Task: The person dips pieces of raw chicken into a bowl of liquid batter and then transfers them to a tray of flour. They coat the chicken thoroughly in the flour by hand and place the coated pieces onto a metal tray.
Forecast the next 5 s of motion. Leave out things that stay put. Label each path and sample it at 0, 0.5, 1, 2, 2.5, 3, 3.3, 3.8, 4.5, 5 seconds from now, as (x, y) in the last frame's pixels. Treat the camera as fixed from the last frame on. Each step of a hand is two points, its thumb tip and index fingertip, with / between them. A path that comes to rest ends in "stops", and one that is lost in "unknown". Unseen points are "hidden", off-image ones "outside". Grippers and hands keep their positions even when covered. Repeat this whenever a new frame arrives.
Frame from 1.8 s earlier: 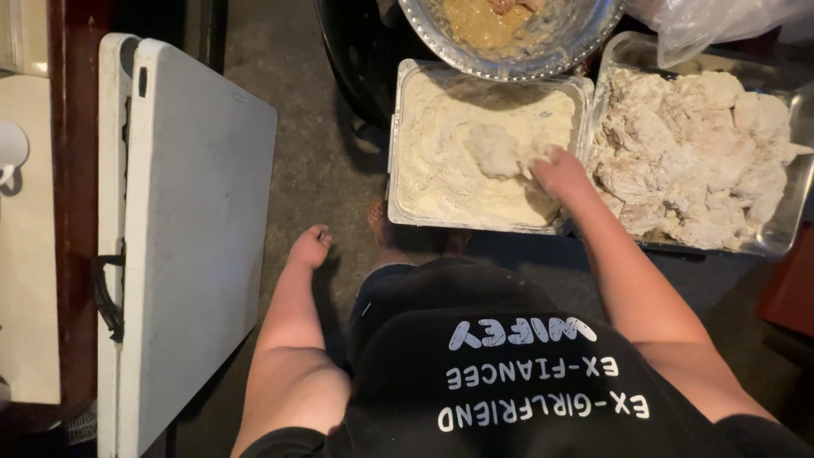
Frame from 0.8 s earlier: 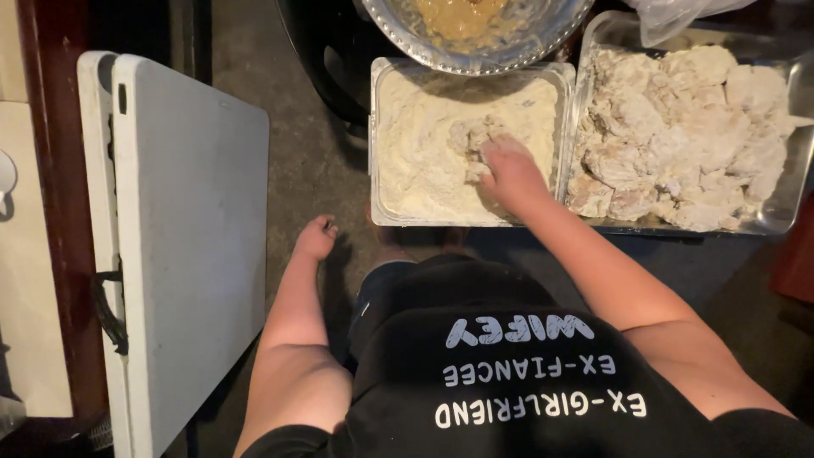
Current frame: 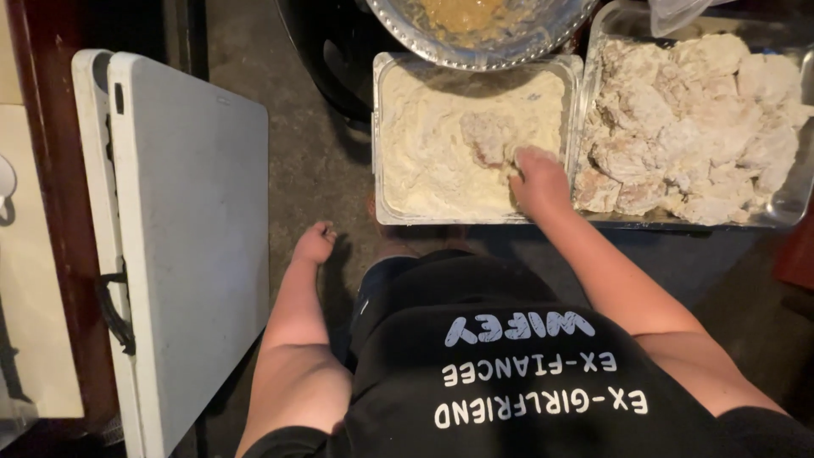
flour-coated chicken piece: (487, 137) (522, 124) (499, 149) (491, 115) (493, 129) (512, 144) (476, 144) stops
left hand: (334, 230)/(331, 225) (329, 233)/(325, 226) (335, 236)/(331, 229) (330, 241)/(327, 235) (336, 238)/(332, 232) (334, 238)/(330, 232) (335, 240)/(331, 235) (329, 244)/(327, 237) (334, 236)/(328, 229) (346, 217)/(341, 208)
right hand: (512, 176)/(519, 154) (545, 145)/(557, 118) (481, 131)/(496, 112) (506, 132)/(515, 109) (504, 180)/(514, 154) (530, 140)/(533, 112) (506, 120)/(512, 112) (492, 168)/(492, 138) (502, 150)/(496, 139) (502, 151)/(509, 121)

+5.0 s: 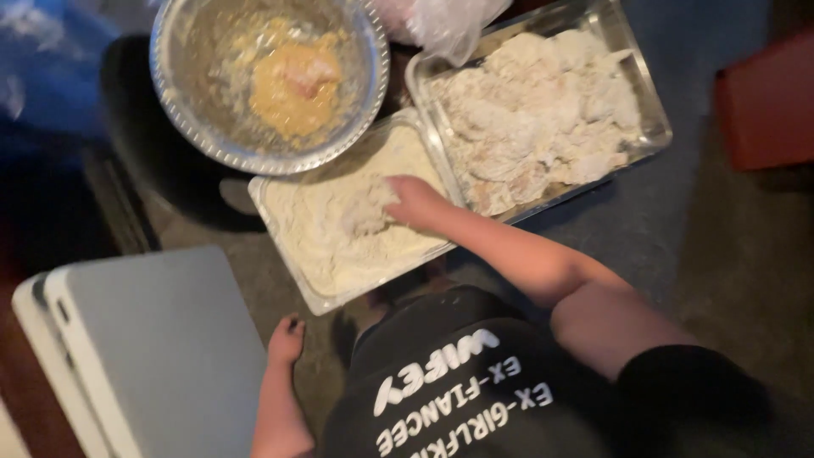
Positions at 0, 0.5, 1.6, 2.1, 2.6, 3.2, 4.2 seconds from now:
flour-coated chicken piece: (364, 214) (381, 211) (559, 81) hidden hidden hidden hidden
battered chicken wing piece: (307, 73) (307, 73) (307, 73) (307, 73) (307, 73) (307, 73) (281, 70)
left hand: (304, 318)/(298, 312) (324, 319)/(316, 317) (353, 309)/(349, 307) (353, 335)/(345, 331) (318, 340)/(313, 336) (295, 370)/(294, 363) (307, 369)/(305, 360)
right hand: (385, 210)/(382, 183) (408, 208)/(404, 188) (586, 101)/(584, 75) (569, 80)/(552, 63) (398, 165)/(374, 146) (321, 77)/(319, 52) (296, 68)/(308, 58)

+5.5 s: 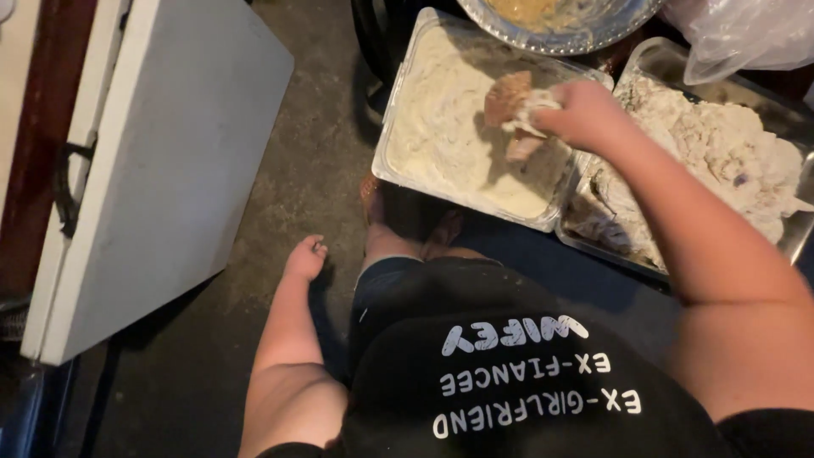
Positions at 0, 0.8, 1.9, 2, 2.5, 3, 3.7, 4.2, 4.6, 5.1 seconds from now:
battered chicken wing piece: (513, 112) (479, 122) (492, 132) (492, 132) (486, 128) (503, 128) (503, 118) stops
left hand: (324, 247)/(323, 237) (280, 238)/(279, 230) (314, 233)/(309, 225) (308, 230)/(303, 222) (308, 207)/(305, 201) (294, 211)/(292, 203) (297, 212)/(295, 205) (303, 207)/(301, 201) (294, 217)/(292, 211) (302, 208)/(300, 201)
right hand: (543, 117)/(549, 133) (497, 176)/(504, 171) (577, 141)/(578, 129) (557, 148)/(563, 130) (487, 175)/(497, 144) (511, 146)/(529, 111) (558, 138)/(582, 115) (433, 175)/(440, 134) (482, 134)/(500, 106) (535, 129)/(553, 101)

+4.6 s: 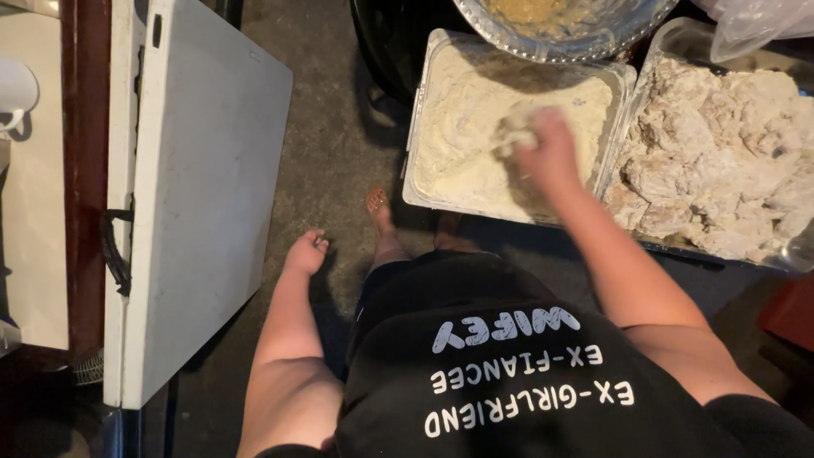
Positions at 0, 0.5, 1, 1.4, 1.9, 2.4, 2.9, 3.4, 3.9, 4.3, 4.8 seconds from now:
battered chicken wing piece: (521, 132) (521, 132) (521, 132) (521, 132) (521, 132) (521, 132) (521, 132) (521, 132) (531, 131) (537, 134) (543, 127)
right hand: (509, 146)/(525, 115) (565, 136)/(581, 107) (476, 181)/(478, 151) (534, 135)/(544, 100) (565, 133)/(595, 107) (555, 142)/(573, 107) (559, 131)/(587, 93) (536, 154)/(542, 121) (533, 150)/(537, 134) (544, 152)/(550, 132) (581, 128)/(593, 106)

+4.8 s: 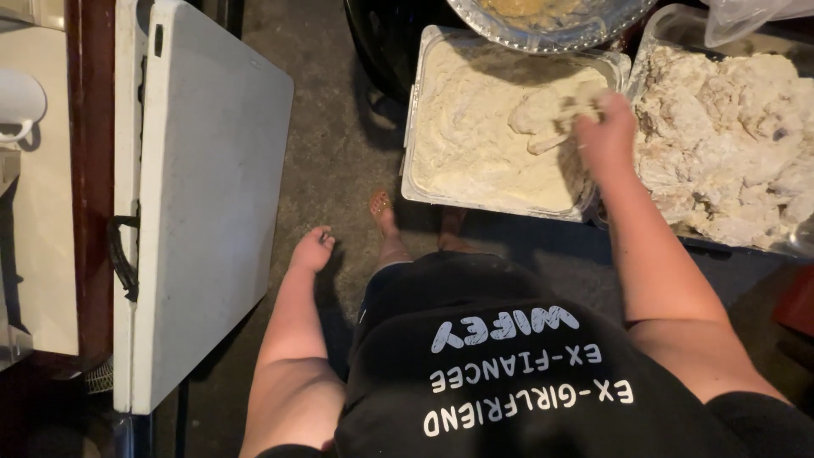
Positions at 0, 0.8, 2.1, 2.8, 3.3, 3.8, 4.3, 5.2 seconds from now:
right hand: (575, 118)/(586, 97) (533, 143)/(554, 116) (527, 144)/(534, 118) (450, 166)/(444, 135) (557, 107)/(543, 91) (552, 151)/(567, 126) (491, 191)/(493, 160) (525, 154)/(527, 130)

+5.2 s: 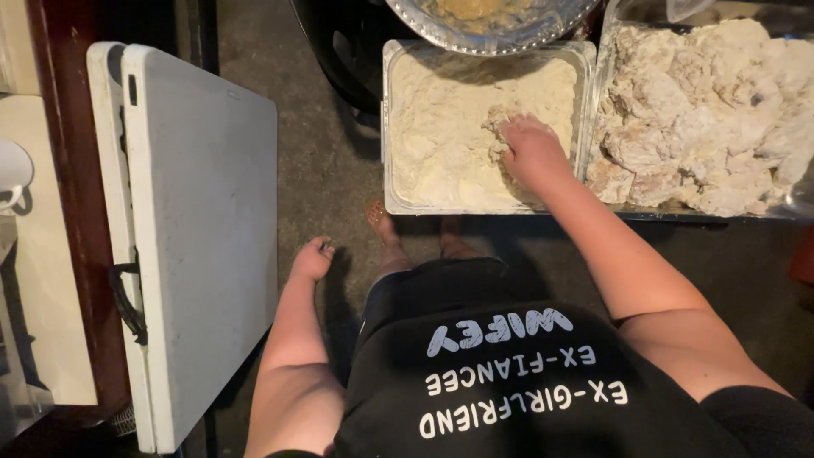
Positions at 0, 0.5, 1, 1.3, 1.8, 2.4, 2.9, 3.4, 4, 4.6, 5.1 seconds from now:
battered chicken wing piece: (513, 130) (516, 145) (520, 143) (531, 117) (564, 119) (586, 136) (524, 130) (499, 135) (649, 112) (740, 78) (711, 99)
left hand: (333, 247)/(330, 240) (334, 249)/(330, 243) (335, 246)/(332, 238) (329, 257)/(327, 248) (345, 238)/(342, 228) (355, 229)/(347, 222) (366, 226)/(359, 220) (356, 241)/(351, 234) (357, 231)/(352, 225) (361, 237)/(355, 230) (372, 241)/(366, 233)
right hand: (504, 154)/(504, 129) (507, 170)/(508, 149) (506, 164)/(515, 146) (553, 123)/(556, 104) (597, 120)/(619, 94) (615, 145)/(624, 123) (529, 165)/(535, 144) (510, 175)/(514, 152) (674, 123)/(675, 110) (747, 114)/(754, 93) (538, 134)/(540, 109)

